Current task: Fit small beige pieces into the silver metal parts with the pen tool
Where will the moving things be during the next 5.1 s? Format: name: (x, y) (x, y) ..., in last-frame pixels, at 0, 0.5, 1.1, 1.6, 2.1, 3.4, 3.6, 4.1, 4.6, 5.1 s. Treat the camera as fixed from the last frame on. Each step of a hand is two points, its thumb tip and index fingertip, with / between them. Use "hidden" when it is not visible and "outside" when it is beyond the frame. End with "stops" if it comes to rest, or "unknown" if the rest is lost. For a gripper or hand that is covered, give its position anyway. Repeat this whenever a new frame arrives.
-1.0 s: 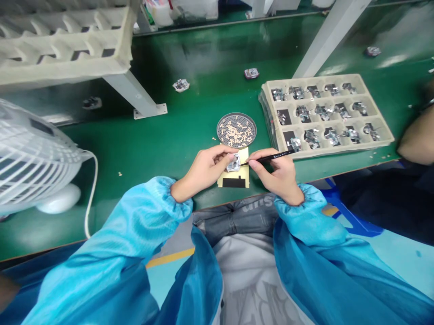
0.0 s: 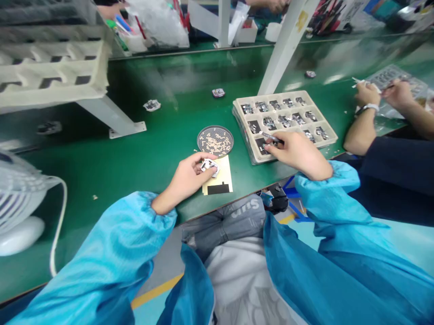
black pen-like tweezers: (273, 138) (245, 153) (228, 161) (230, 156) (231, 153) (233, 155) (226, 164) (215, 158) (234, 148) (246, 165)
small silver casing: (208, 167) (202, 168) (203, 161) (208, 159) (210, 159) (209, 164) (206, 166) (196, 161) (162, 103) (147, 106)
small silver and purple casing: (218, 92) (218, 92) (218, 92) (218, 92) (218, 92) (218, 92) (218, 92) (218, 92) (218, 92) (196, 90)
small circuit board insert: (269, 144) (245, 152) (211, 162) (213, 160) (213, 161) (214, 165) hidden hidden hidden hidden
left hand: (218, 170)/(216, 159) (215, 160)/(208, 161) (205, 156)/(211, 151) (216, 170)/(215, 150) (217, 168)/(216, 151) (213, 167)/(215, 163) (212, 169)/(215, 164) (204, 162)/(207, 158) (161, 107)/(161, 102) (204, 101)/(192, 96)
right hand: (268, 147)/(270, 145) (235, 164)/(238, 158) (212, 165)/(218, 169) (216, 162)/(223, 167) (216, 163)/(225, 160) (218, 165)/(219, 154) (218, 167)/(217, 163) (212, 161)/(210, 159) (228, 152)/(227, 156) (234, 168)/(236, 166)

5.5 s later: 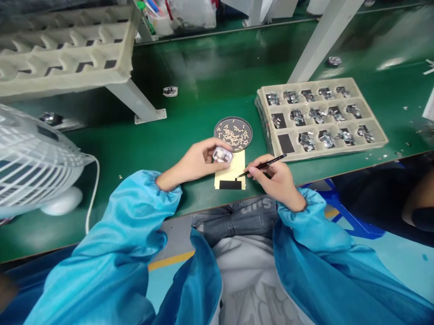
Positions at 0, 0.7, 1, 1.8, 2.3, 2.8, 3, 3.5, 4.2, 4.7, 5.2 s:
small silver and purple casing: (222, 156) (223, 173) (224, 171) (224, 172) (224, 173) (222, 173) stops
left hand: (231, 166)/(231, 152) (227, 169)/(237, 165) (227, 169)/(237, 163) (226, 169)/(237, 163) (229, 167)/(238, 162) (229, 166)/(238, 161) stops
right hand: (249, 169)/(251, 167) (255, 165)/(260, 163) (250, 168)/(252, 164) (249, 170)/(250, 166) (250, 174)/(251, 171) stops

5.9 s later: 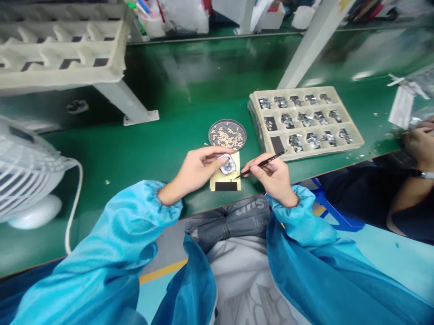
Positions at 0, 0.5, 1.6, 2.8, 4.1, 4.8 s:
black pen-like tweezers: (262, 164) (314, 132) (246, 153) (248, 150) (241, 149) (235, 156)
small silver and purple casing: (228, 164) (222, 161) (223, 153) (227, 156) (225, 155) (217, 155)
small circuit board insert: (296, 143) (295, 143) (228, 155) (228, 157) (226, 155) hidden
left hand: (230, 160)/(232, 153) (232, 158)/(226, 154) (224, 162)/(228, 143) (231, 165)/(232, 147) (226, 159)/(228, 152) (218, 158)/(225, 151)
right hand: (250, 171)/(253, 168) (302, 139)/(307, 141) (231, 166)/(234, 160) (229, 160)/(240, 161) (224, 160)/(231, 150) (226, 156)/(223, 154)

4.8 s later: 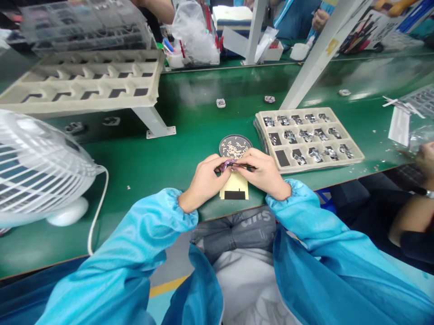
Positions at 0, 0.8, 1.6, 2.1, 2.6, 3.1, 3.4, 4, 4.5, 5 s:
black pen-like tweezers: (244, 166) (240, 154) (239, 157) (239, 160) (238, 159) (241, 156) (236, 157) (253, 149) (266, 174) (263, 175)
small silver and purple casing: (228, 165) (222, 160) (220, 160) (220, 161) (220, 159) (222, 159) (220, 159) (211, 147) (199, 133) (185, 117)
small silver casing: (220, 103) (220, 103) (220, 103) (220, 103) (220, 103) (220, 103) (220, 103) (220, 103) (199, 104) (216, 129)
left hand: (228, 168)/(235, 162) (225, 162)/(228, 158) (224, 162)/(227, 160) (224, 162)/(225, 162) (224, 161)/(227, 158) (226, 161)/(227, 157) (226, 161)/(225, 160) (211, 149)/(210, 143) (200, 111)/(195, 93) (225, 131)/(216, 130)
right hand: (236, 166)/(234, 165) (230, 158)/(232, 155) (228, 161)/(230, 158) (229, 164)/(229, 161) (230, 161)/(230, 161) (231, 159)/(232, 157) (231, 160)/(229, 159) (245, 148)/(244, 148) (258, 178)/(257, 175) (251, 182)/(250, 178)

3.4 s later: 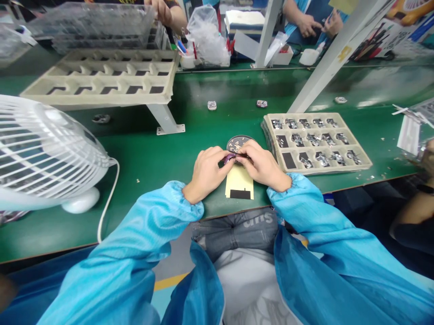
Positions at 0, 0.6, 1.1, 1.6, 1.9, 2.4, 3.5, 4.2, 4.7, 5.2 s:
black pen-like tweezers: (244, 156) (261, 149) (273, 175) (269, 175) (268, 176) (275, 169) (270, 173) (314, 136) (294, 136) (258, 160)
small silver and purple casing: (231, 157) (222, 145) (192, 132) (159, 117) stops
small silver casing: (212, 106) (212, 106) (209, 104) (227, 128) (243, 172) (240, 172) (239, 167) (243, 167) (240, 163) (240, 159)
small circuit board insert: (281, 142) (281, 142) (281, 142) (281, 142) (281, 142) (281, 142) (281, 142) (281, 142) (286, 135) (242, 161)
left hand: (233, 160)/(232, 159) (219, 147)/(218, 141) (209, 110)/(205, 93) (235, 131)/(225, 130) (246, 172)/(240, 169) (244, 172)/(235, 167) (240, 173)/(234, 162) (243, 168)/(237, 163) (234, 156)/(238, 159) (232, 160)/(237, 153)
right hand: (239, 159)/(237, 158) (253, 148)/(252, 148) (265, 178)/(264, 176) (258, 182)/(257, 178) (257, 182)/(255, 179) (263, 173)/(263, 169) (256, 177)/(257, 174) (301, 137)/(295, 137) (278, 138)/(285, 136) (244, 167)/(246, 168)

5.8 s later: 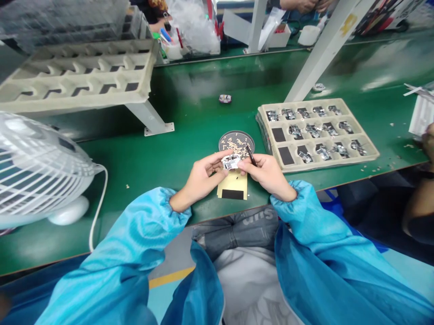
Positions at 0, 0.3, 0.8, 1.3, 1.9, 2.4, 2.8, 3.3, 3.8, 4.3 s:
black pen-like tweezers: (251, 157) (252, 157) (252, 158) (250, 157) (247, 159) (247, 161) (242, 168) (244, 144) (278, 182) (271, 174)
small silver casing: (231, 162) (232, 162) (232, 162) (232, 164) (232, 165) (227, 165) (227, 165) (221, 162) (190, 111) hidden
small silver and purple casing: (225, 98) (225, 98) (225, 98) (225, 98) (225, 98) (225, 98) (225, 98) (225, 98) (225, 98) (215, 110)
left hand: (232, 173)/(234, 151) (236, 173)/(234, 151) (235, 171)/(234, 152) (237, 170)/(236, 156) (239, 171)/(234, 162) (229, 168)/(233, 160) (225, 169)/(232, 160) (220, 163)/(225, 157) (189, 112)/(190, 107) (217, 110)/(208, 107)
right hand: (236, 163)/(240, 171) (237, 163)/(241, 171) (237, 163)/(243, 170) (234, 168)/(239, 163) (232, 169)/(239, 167) (235, 167)/(235, 161) (234, 169)/(230, 166) (243, 148)/(240, 148) (271, 181)/(262, 184) (257, 179)/(255, 175)

